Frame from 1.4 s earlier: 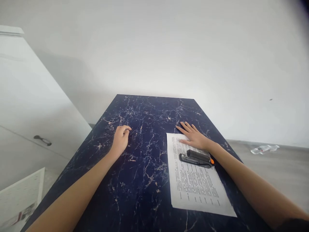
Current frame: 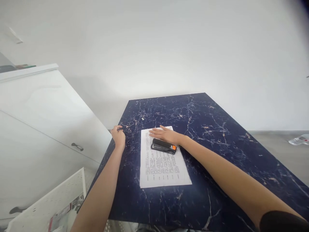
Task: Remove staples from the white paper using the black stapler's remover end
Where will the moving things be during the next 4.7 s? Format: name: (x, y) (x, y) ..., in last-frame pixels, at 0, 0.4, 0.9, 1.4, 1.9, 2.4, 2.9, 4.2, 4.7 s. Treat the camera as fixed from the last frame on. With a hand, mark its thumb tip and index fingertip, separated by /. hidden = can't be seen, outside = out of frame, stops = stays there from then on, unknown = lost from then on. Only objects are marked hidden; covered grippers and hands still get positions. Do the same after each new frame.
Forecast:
black stapler with orange button: (164, 147) (170, 145) (170, 144) (170, 144) (173, 143) (172, 142) (173, 143) (176, 130) (172, 143)
white printed paper sheets: (162, 159) (168, 158) (169, 156) (169, 157) (172, 154) (173, 156) (172, 156) (170, 158) (170, 158)
left hand: (120, 132)/(122, 127) (121, 131)/(123, 126) (129, 131)/(132, 128) (156, 135)/(157, 132) (161, 136)/(164, 131) (152, 128)/(158, 128) (146, 126)/(154, 128) (157, 128)/(157, 127) (161, 132)/(161, 130)
right hand: (158, 139)/(148, 135) (164, 137)/(154, 134) (187, 145)/(184, 140) (177, 150)/(173, 141) (181, 149)/(177, 144) (182, 135)/(175, 136) (183, 141)/(178, 136) (183, 134)/(177, 128) (173, 146)/(172, 133)

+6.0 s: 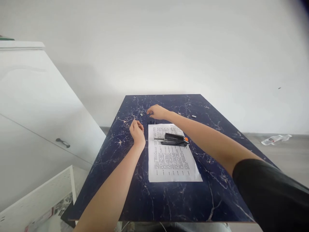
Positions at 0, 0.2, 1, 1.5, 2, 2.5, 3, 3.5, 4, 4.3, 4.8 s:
black stapler with orange button: (174, 140) (174, 140) (174, 140) (174, 140) (173, 138) (172, 139) (172, 139) (172, 139) (172, 138) (171, 138) (193, 129)
small strip of staples: (141, 113) (139, 114) (146, 118) (153, 122) (159, 130) (160, 137) hidden hidden hidden hidden hidden
left hand: (135, 119)/(140, 124) (136, 118)/(141, 124) (149, 119)/(149, 117) (157, 123)/(154, 119) (161, 132)/(161, 129) (162, 140)/(164, 137) (162, 141)/(165, 140) (157, 140)/(164, 136) (159, 139)/(165, 136) (164, 138)/(168, 136) (154, 130)/(147, 128)
right hand: (152, 116)/(147, 114) (145, 115)/(138, 114) (150, 123)/(143, 117) (158, 125)/(153, 121) (169, 139)/(167, 132) (174, 143)/(172, 139) (174, 143)/(173, 139) (174, 143)/(173, 139) (174, 143)/(172, 139) (174, 143)/(173, 139) (191, 133)/(193, 131)

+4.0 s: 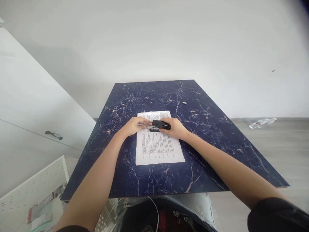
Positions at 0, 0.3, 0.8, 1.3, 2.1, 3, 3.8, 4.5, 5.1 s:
black stapler with orange button: (160, 126) (159, 126) (181, 115) (184, 120) (179, 120) (178, 121) (178, 121) (170, 124) (162, 127)
white printed paper sheets: (158, 140) (158, 140) (157, 137) (158, 132) (161, 133) (162, 133) (162, 132) (163, 133) (164, 139)
left hand: (147, 127)/(152, 123) (152, 125)/(156, 123) (143, 118)/(136, 116) (142, 114)/(142, 114) (147, 115)/(146, 115) (147, 115)/(146, 114) (147, 115)/(146, 114) (148, 116)/(147, 115) (140, 113)/(139, 111)
right hand: (161, 130)/(160, 126) (161, 130)/(160, 126) (177, 119)/(179, 118) (181, 113)/(183, 119) (181, 111)/(180, 121) (180, 112)/(180, 121) (179, 113)/(180, 121) (176, 114)/(179, 122) (162, 112)/(166, 125)

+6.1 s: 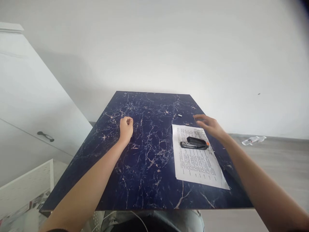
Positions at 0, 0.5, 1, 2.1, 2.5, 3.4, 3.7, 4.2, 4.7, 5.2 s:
black stapler with orange button: (195, 144) (195, 144) (143, 141) (146, 140) (162, 139) (164, 140) (163, 139) (163, 127) (169, 132) (167, 140)
white printed paper sheets: (196, 157) (196, 157) (143, 156) (146, 153) (164, 152) stops
left hand: (131, 120)/(133, 120) (125, 122)/(129, 120) (97, 119)/(92, 120) (88, 118)/(84, 118) (100, 115)/(98, 112) (142, 122)/(147, 124) (145, 122)/(150, 124) (154, 125)/(155, 125) (141, 118)/(143, 117) (160, 139)/(158, 132)
right hand: (195, 123)/(189, 118) (176, 128)/(173, 119) (131, 125)/(130, 117) (137, 136)/(127, 134) (152, 136)/(141, 131) (173, 137)/(168, 135) (164, 142)/(160, 137) (168, 134)/(159, 132) (168, 135)/(166, 129) (163, 142)/(159, 133)

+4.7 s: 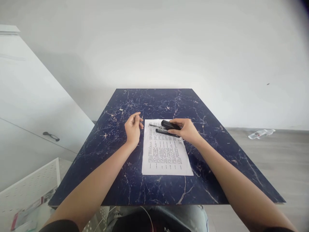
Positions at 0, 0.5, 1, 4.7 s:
black stapler with orange button: (168, 128) (166, 136) (165, 135) (163, 136)
small strip of staples: hidden hidden (168, 120) (188, 111)
left hand: (140, 115)/(142, 114) (160, 135)/(158, 128) (156, 130)/(152, 128) (135, 115)/(136, 121)
right hand: (168, 131)/(166, 125) (163, 138)/(158, 129) (171, 120)/(170, 120) (164, 141)/(159, 128)

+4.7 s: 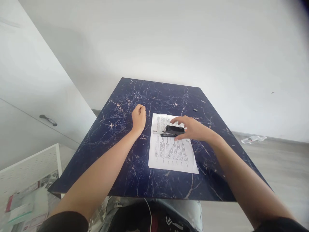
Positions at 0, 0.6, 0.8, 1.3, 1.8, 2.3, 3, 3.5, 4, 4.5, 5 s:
black stapler with orange button: (173, 131) (168, 135) (166, 135) (183, 126) (198, 124) (193, 125) (189, 126) (189, 130) (188, 131) (186, 133) (184, 133)
white printed paper sheets: (171, 144) (171, 144) (171, 144) (167, 144) (162, 140) (162, 132) (162, 131) stops
left hand: (146, 107)/(146, 113) (154, 108)/(161, 115) (153, 109)/(160, 116) (155, 114)/(154, 115) (152, 117)/(152, 115) (151, 112)/(151, 109) unknown
right hand: (174, 137)/(169, 124) (169, 141)/(167, 134) (166, 142)/(165, 135) (185, 130)/(183, 126) (200, 127)/(199, 123) (189, 125)/(188, 122) (188, 121)/(189, 126) (189, 120)/(196, 130) (188, 120)/(191, 131) (186, 122)/(190, 132) (185, 123)/(188, 133)

